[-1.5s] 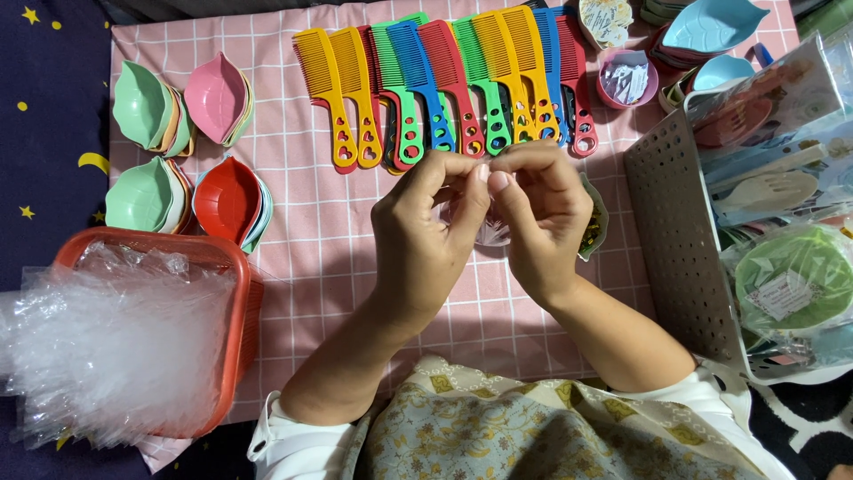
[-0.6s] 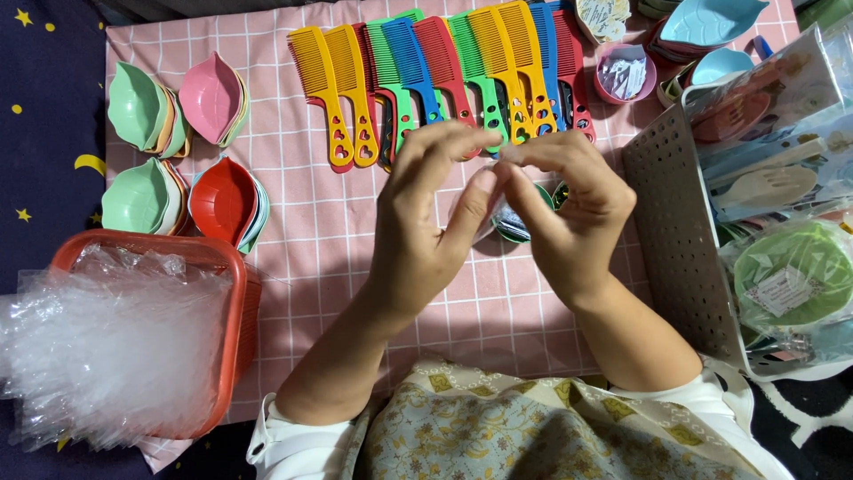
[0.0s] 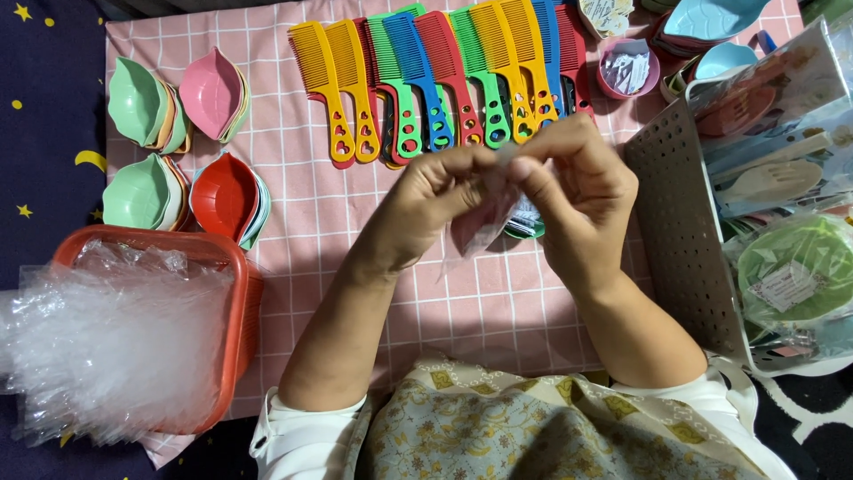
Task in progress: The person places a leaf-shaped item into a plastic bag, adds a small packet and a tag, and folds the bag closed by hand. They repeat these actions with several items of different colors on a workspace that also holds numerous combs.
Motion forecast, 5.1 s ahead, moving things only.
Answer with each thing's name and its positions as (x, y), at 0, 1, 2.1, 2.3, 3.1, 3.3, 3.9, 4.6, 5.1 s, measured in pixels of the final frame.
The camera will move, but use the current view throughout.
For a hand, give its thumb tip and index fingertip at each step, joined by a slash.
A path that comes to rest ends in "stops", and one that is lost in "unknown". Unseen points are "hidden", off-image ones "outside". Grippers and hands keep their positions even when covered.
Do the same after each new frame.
pink leaf-shaped dish in clear bag: (482, 216) (481, 273) (475, 271) (475, 270) (491, 277) (490, 277) (486, 280) (487, 308) (479, 269)
gold twist tie: hidden hidden hidden hidden hidden hidden hidden (552, 223) (500, 233)
left hand: (493, 185)/(512, 172) (450, 245)/(455, 236) (450, 237)/(453, 231) (452, 238)/(455, 232) (457, 240)/(463, 233) (456, 240)/(463, 234) (457, 241)/(463, 234) (480, 274)/(487, 275) (491, 241)/(500, 244)
right hand: (517, 163)/(523, 157) (499, 277)/(500, 244) (460, 324)/(455, 275) (460, 330)/(456, 279) (587, 215)/(591, 207) (592, 207)/(595, 200) (589, 191)/(590, 198) (557, 232)/(555, 224) (506, 243)/(506, 237)

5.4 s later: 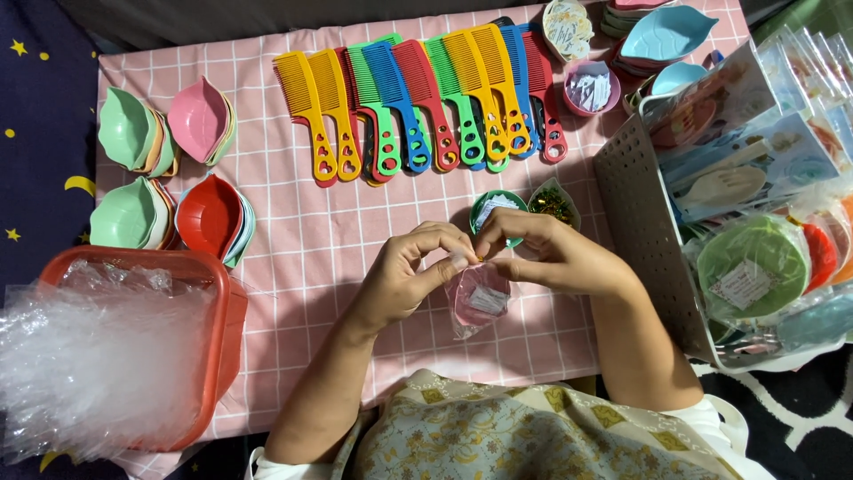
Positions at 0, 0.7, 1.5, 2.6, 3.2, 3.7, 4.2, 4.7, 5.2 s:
pink leaf-shaped dish in clear bag: (478, 295) (478, 297) (461, 260) (470, 275) (476, 284) (472, 283) (451, 282) (444, 275) (443, 275)
gold twist tie: (480, 263) (482, 271) (466, 239) (473, 240) (461, 251) (467, 251) (462, 259) (451, 261) (452, 260)
left hand: (468, 261)/(472, 264) (472, 270)/(475, 272) (450, 242)/(455, 246) (452, 248)/(456, 246) (457, 252)/(464, 248) (459, 257)/(465, 246) (447, 268)/(464, 254) (440, 256)/(450, 248) (443, 259)/(451, 252)
right hand: (488, 266)/(482, 259) (484, 277)/(483, 275) (470, 237)/(473, 236) (484, 238)/(488, 241) (463, 255)/(469, 259) (475, 253)/(474, 254) (462, 270)/(464, 268) (458, 265)/(456, 263) (457, 262)/(456, 262)

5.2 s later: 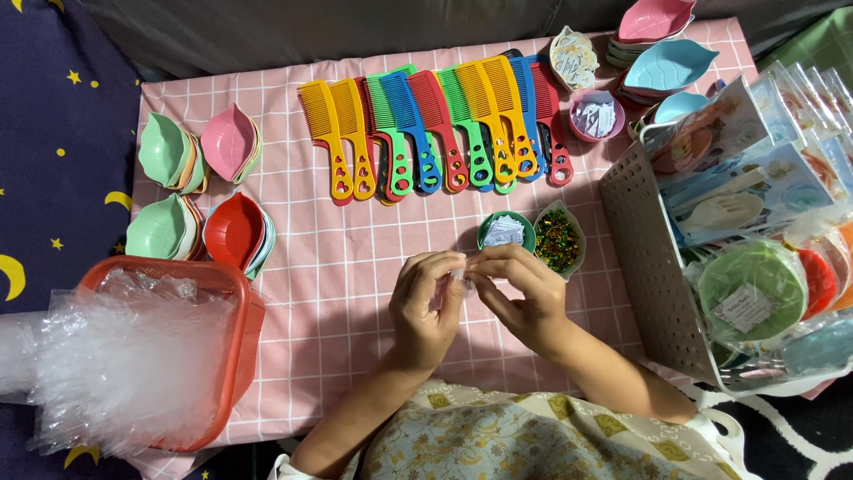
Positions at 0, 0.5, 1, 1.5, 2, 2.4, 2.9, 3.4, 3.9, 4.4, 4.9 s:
pink leaf-shaped dish in clear bag: (456, 285) (456, 286) (458, 287) (457, 283) (459, 277) (456, 279) (459, 263) (458, 266) (428, 251) (424, 250) (422, 247)
gold twist tie: (465, 271) (463, 278) (467, 282) (451, 258) (455, 249) (452, 247) (436, 254) (430, 257) (413, 230) stops
left hand: (457, 270)/(464, 263) (452, 278)/(460, 279) (457, 282)/(456, 278) (441, 248)/(446, 247) (448, 237)/(454, 234) (450, 233)/(448, 232) (434, 230)/(430, 235) (435, 232)/(432, 236) (404, 219)/(405, 220) stops
right hand: (469, 272)/(469, 272) (468, 277)/(464, 279) (469, 279)/(469, 278) (455, 264)/(447, 258) (462, 240)/(457, 244) (459, 238)/(455, 234) (438, 256)/(445, 237) (439, 260)/(440, 249) (412, 296)/(412, 244) (406, 306)/(409, 241) (405, 303)/(410, 240)

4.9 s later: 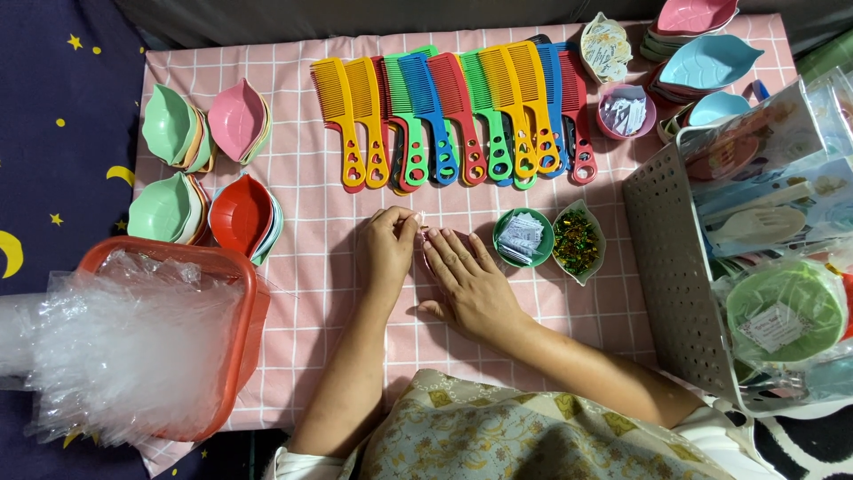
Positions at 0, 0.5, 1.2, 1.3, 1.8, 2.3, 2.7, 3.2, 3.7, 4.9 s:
pink leaf-shaped dish in clear bag: (436, 251) (436, 252) (436, 252) (436, 253) (432, 251) (433, 252) (437, 258) (469, 309) outside (824, 403)
gold twist tie: (424, 228) (424, 229) (424, 229) (424, 229) (414, 225) (415, 223) (414, 228) (452, 263) hidden (814, 368)
left hand: (417, 219)/(417, 225) (418, 220)/(418, 226) (417, 220)/(416, 227) (418, 220)/(416, 226) (408, 214)/(407, 221) (409, 216)/(408, 223) (405, 217)/(406, 221) (399, 235)/(419, 218) (409, 236)/(424, 232) (408, 233)/(426, 234)

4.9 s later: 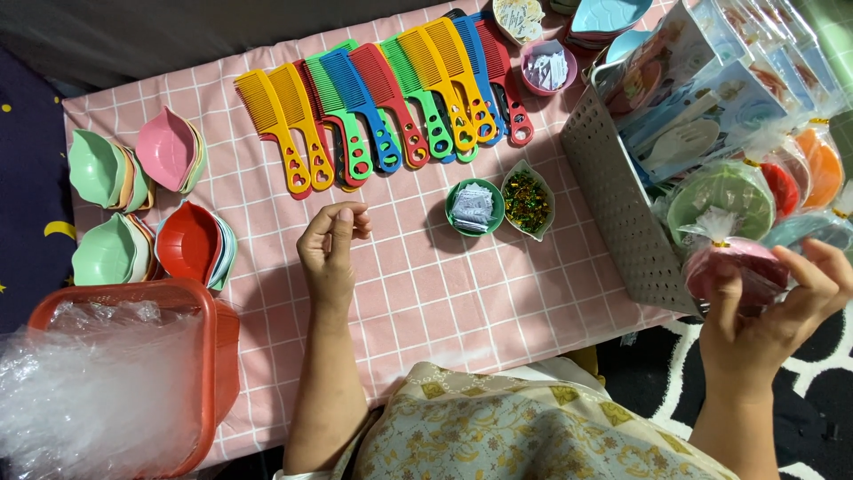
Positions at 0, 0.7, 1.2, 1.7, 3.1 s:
pink leaf-shaped dish in clear bag: (734, 273) (734, 258) (729, 253) (731, 264) (731, 264)
gold twist tie: (720, 244) (726, 218) (726, 208) (730, 214) (730, 214)
left hand: (345, 213)/(364, 211) (346, 211)/(365, 209) (345, 210)/(365, 210) (344, 210)/(364, 208) (114, 432)/(107, 443)
right hand: (736, 269)/(779, 252) (681, 264)/(775, 226) (686, 262)/(828, 232) unknown

